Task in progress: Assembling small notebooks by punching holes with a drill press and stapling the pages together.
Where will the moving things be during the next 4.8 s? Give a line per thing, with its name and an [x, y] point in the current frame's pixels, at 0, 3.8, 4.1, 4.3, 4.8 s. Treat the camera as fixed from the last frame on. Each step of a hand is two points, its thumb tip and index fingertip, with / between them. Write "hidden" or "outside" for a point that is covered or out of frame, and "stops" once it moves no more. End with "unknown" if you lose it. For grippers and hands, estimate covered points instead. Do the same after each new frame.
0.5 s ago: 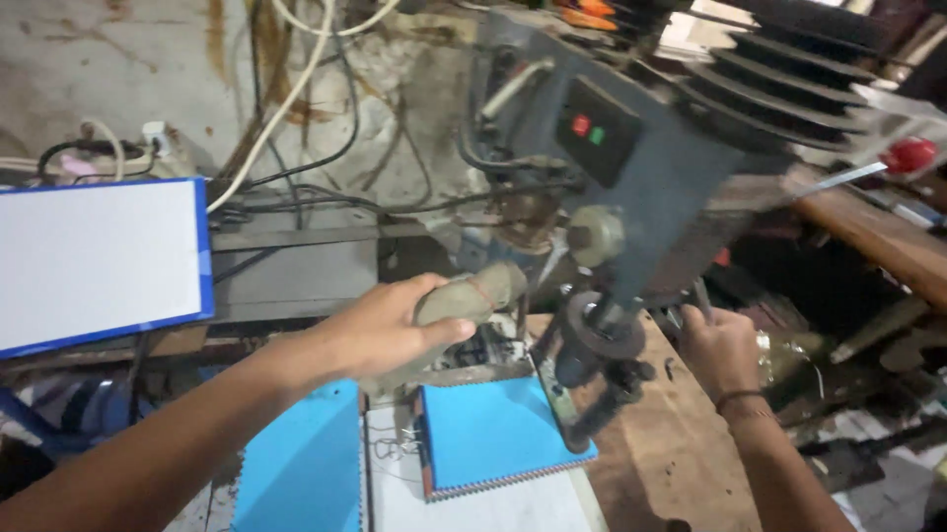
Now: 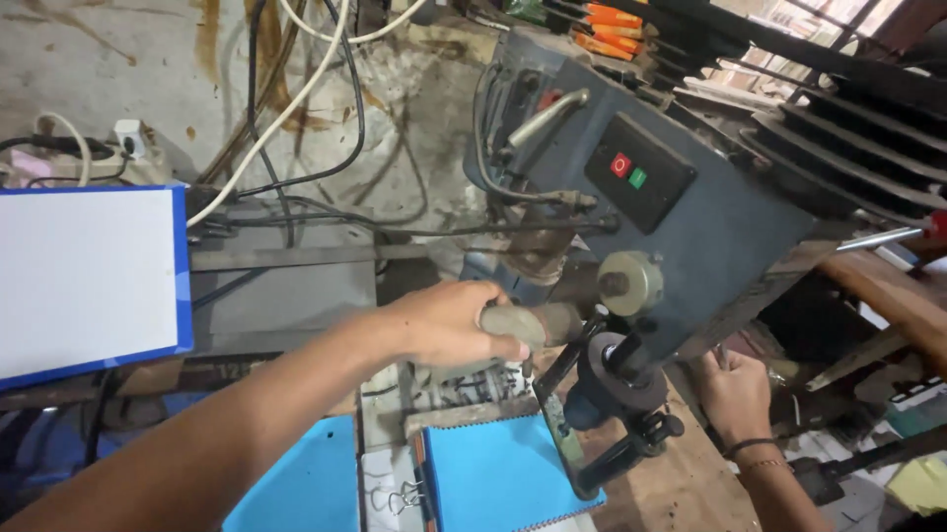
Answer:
beige cardboard tube: [511, 325] [518, 297] [516, 303] [507, 316] [478, 408]
left hand: [528, 352]/[505, 310] [483, 289]/[500, 291] [482, 303]/[502, 295] [515, 335]/[484, 325] [492, 420]/[475, 395]
right hand: [701, 350]/[731, 388] outside [733, 475]/[739, 492] [736, 418]/[741, 434] [708, 375]/[710, 391]

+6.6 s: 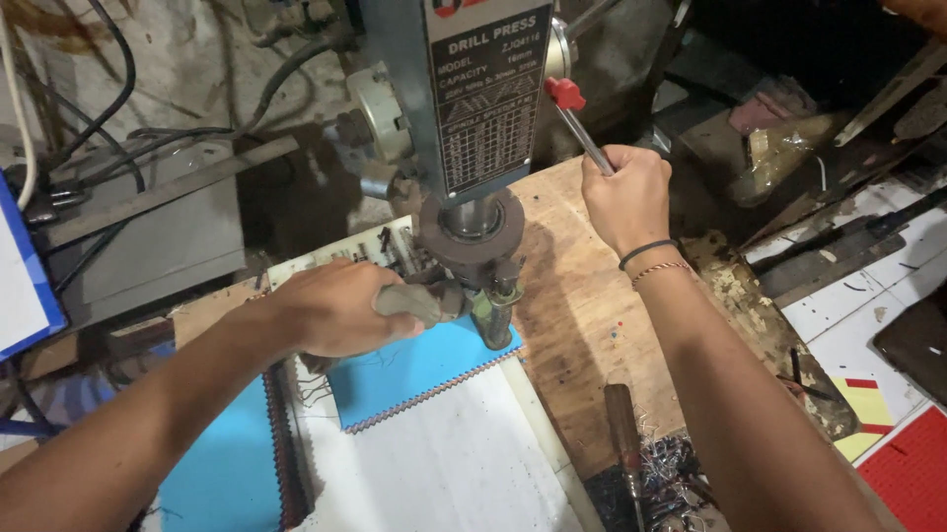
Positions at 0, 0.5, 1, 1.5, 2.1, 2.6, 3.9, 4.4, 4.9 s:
beige cardboard tube: [402, 303] [389, 310] [231, 263] [100, 192] stops
drill press feed lever with red knobs: [586, 139] [588, 138] [605, 134] [607, 138] [608, 141] [594, 130] [600, 126] [606, 32] [586, 58]
left hand: [411, 315]/[395, 286] [401, 335]/[382, 292] [262, 298]/[253, 240] [138, 201]/[66, 172] [142, 195]/[77, 173] [127, 243]/[37, 219] [416, 365]/[399, 324] [414, 371]/[396, 330] [414, 371]/[390, 336]
right hand: [594, 166]/[592, 195] [597, 163]/[597, 192] [603, 158]/[603, 181] [594, 149]/[613, 187] [588, 141]/[606, 197] [588, 147]/[613, 183] [583, 132]/[606, 170] outside outside

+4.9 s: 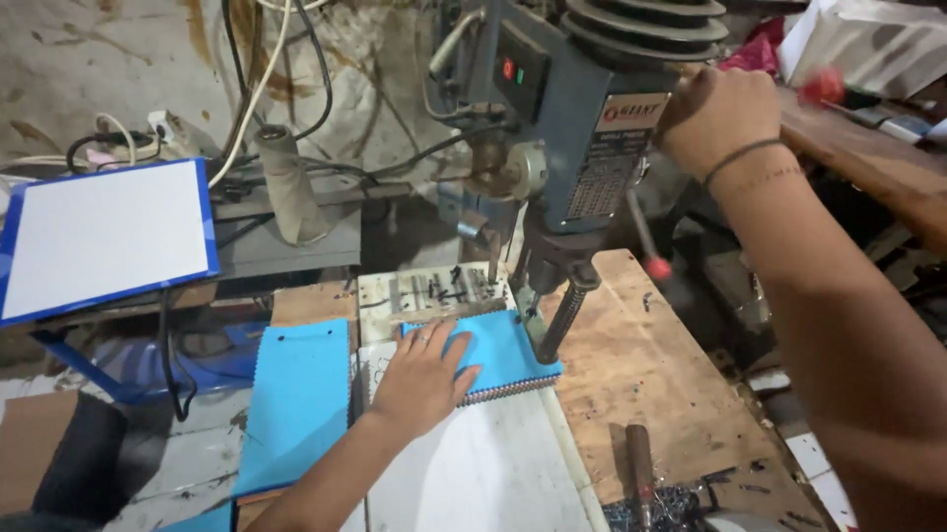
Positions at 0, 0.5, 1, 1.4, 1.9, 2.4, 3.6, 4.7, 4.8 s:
clipped swatch stack with blue and green faces: [481, 352] [477, 351] [483, 346] [485, 351] [508, 511] [512, 531] [505, 524] stops
drill press feed lever with red knobs: [651, 170] [656, 217] stops
screwdriver with brown handle: [641, 476] [641, 476] [641, 476] [641, 476] [641, 476] [646, 488] [643, 445] outside outside
left hand: [477, 370]/[464, 338] [427, 410]/[436, 359] [414, 389]/[437, 365] [443, 393]/[449, 387] outside/[474, 517] [563, 502]/[514, 475] [564, 459]/[557, 462] [564, 459]/[548, 447] [565, 457]/[550, 445]
right hand: [668, 109]/[683, 114] [620, 349]/[615, 358] [500, 384]/[493, 365] [516, 381]/[511, 370] outside [631, 451]/[632, 410] [649, 462]/[659, 407] [564, 451]/[559, 441] [564, 450]/[559, 439]

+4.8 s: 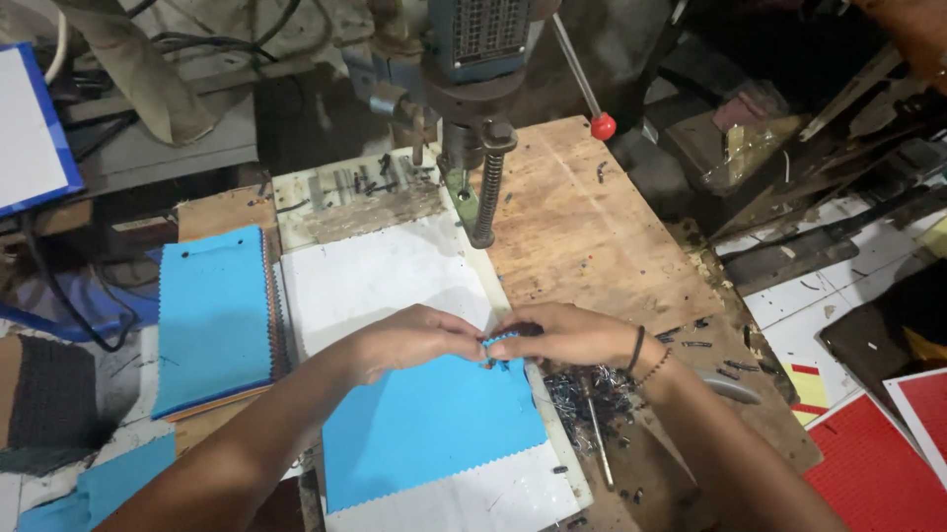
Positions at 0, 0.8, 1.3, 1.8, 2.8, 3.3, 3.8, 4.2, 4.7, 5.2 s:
clipped swatch stack with blue and green faces: [432, 421] [436, 419] [448, 419] [425, 369] [422, 364] [451, 347] [415, 455] [413, 473] [412, 475] [402, 488]
left hand: [489, 352]/[483, 340] [493, 351]/[483, 340] [389, 422]/[365, 393] [328, 401]/[357, 391] [312, 381]/[332, 353] [345, 324]/[354, 341] outside/[358, 523] [289, 504]/[288, 461] [294, 484]/[286, 477] [291, 503]/[290, 508]
right hand: [487, 345]/[493, 333] [472, 371]/[465, 342] [508, 354]/[485, 312] [524, 378]/[509, 356] [504, 386]/[502, 335] [524, 355]/[531, 313] [544, 478]/[512, 464] [492, 417]/[507, 377] [468, 416]/[503, 391] [462, 414]/[480, 368]

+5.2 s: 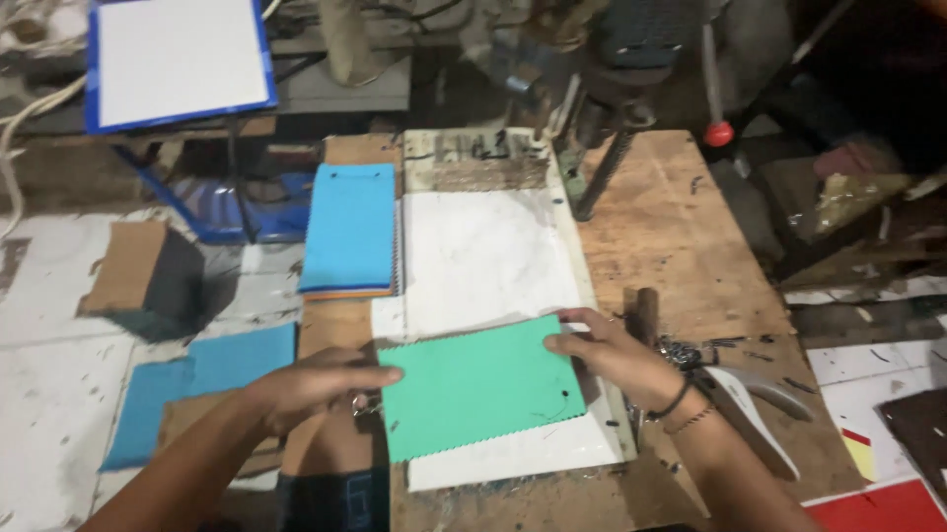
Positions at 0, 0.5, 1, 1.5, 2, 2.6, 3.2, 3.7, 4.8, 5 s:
clipped swatch stack with blue and green faces: [481, 384] [518, 315] [535, 286] [534, 284] [524, 244] [502, 218] [497, 219] [511, 213] stops
left hand: [400, 365]/[384, 380] [440, 306]/[432, 304] [476, 263]/[439, 282] [480, 264]/[441, 272] [462, 213]/[432, 203] [445, 187]/[421, 179] [434, 188]/[412, 181] [526, 258]/[507, 188] [502, 256]/[488, 189] [502, 255]/[487, 191]
right hand: [547, 333]/[558, 312] [577, 269]/[590, 259] [592, 240]/[605, 232] [595, 239]/[600, 230] [595, 214]/[599, 207] [578, 194]/[579, 203] [581, 198]/[579, 201] [578, 195]/[575, 197] [589, 198]/[588, 205] [600, 189]/[595, 196]

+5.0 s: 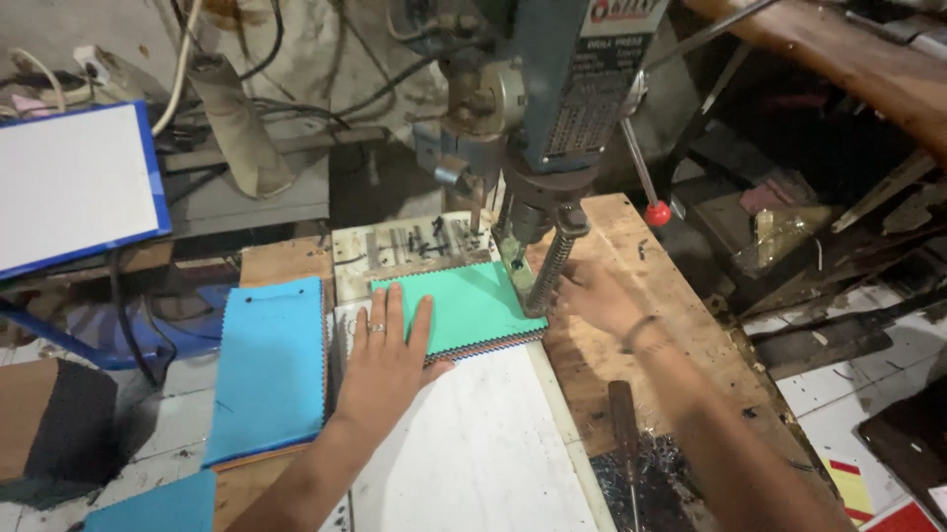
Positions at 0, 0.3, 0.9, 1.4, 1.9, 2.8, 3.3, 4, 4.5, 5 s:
drill press feed lever with red knobs: [639, 140] [639, 140] [663, 84] [662, 45] [697, 43] [685, 68] [670, 85] [676, 91] stops
right hand: [549, 283]/[545, 287] outside outside/[634, 29] outside outside [688, 52]/[752, 119] [697, 74]/[757, 119] [724, 62]/[742, 119] [749, 69]/[773, 126] [757, 76]/[791, 131]

